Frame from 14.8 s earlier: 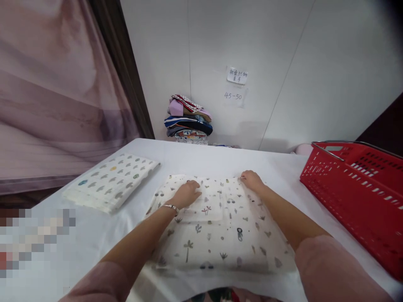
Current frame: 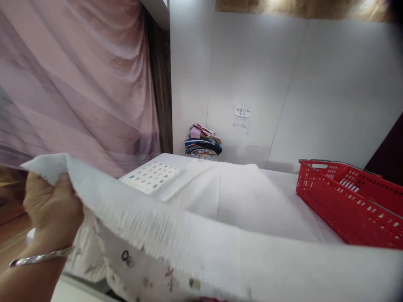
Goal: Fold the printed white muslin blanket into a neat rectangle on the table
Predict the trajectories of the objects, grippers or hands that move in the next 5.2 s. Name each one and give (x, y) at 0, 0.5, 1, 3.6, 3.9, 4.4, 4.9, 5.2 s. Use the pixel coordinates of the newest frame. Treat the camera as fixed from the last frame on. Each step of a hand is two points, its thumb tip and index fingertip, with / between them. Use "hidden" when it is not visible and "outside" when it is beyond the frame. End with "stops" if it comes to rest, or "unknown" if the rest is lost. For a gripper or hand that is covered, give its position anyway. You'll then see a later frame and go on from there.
printed white muslin blanket: hidden (226, 219) (224, 190) (212, 200) (210, 202) (205, 206) (202, 213) (201, 212)

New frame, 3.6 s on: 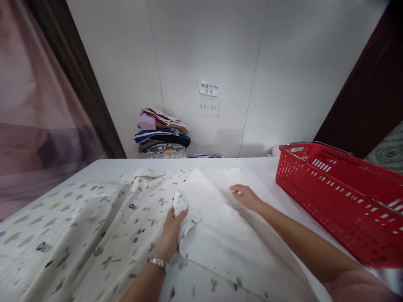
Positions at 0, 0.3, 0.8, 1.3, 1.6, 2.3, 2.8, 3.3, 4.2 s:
printed white muslin blanket: (176, 235) (177, 232) (164, 254) (160, 267) (157, 271) (142, 278) (142, 283) (140, 285) (142, 286)
left hand: (187, 209)/(177, 204) (194, 229)/(185, 210) (157, 223)/(156, 219) (156, 224)/(159, 223) (158, 224)/(162, 223) (166, 228)/(171, 231) (162, 229)/(168, 237) (165, 231)/(171, 240) (169, 233)/(176, 234)
right hand: (234, 195)/(229, 191) (247, 186)/(249, 185) (221, 195)/(217, 193) (195, 220)/(196, 216) (186, 205)/(188, 203) (172, 238)/(166, 229) (175, 237)/(164, 228) (171, 234)/(167, 235) (170, 242)/(171, 239)

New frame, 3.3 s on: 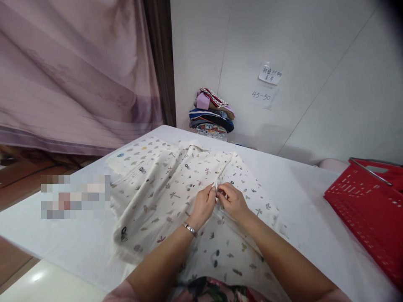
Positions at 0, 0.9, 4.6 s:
printed white muslin blanket: (196, 214) (196, 216) (228, 229)
left hand: (215, 188)/(217, 197) (218, 191)/(220, 195) (219, 177)/(221, 177)

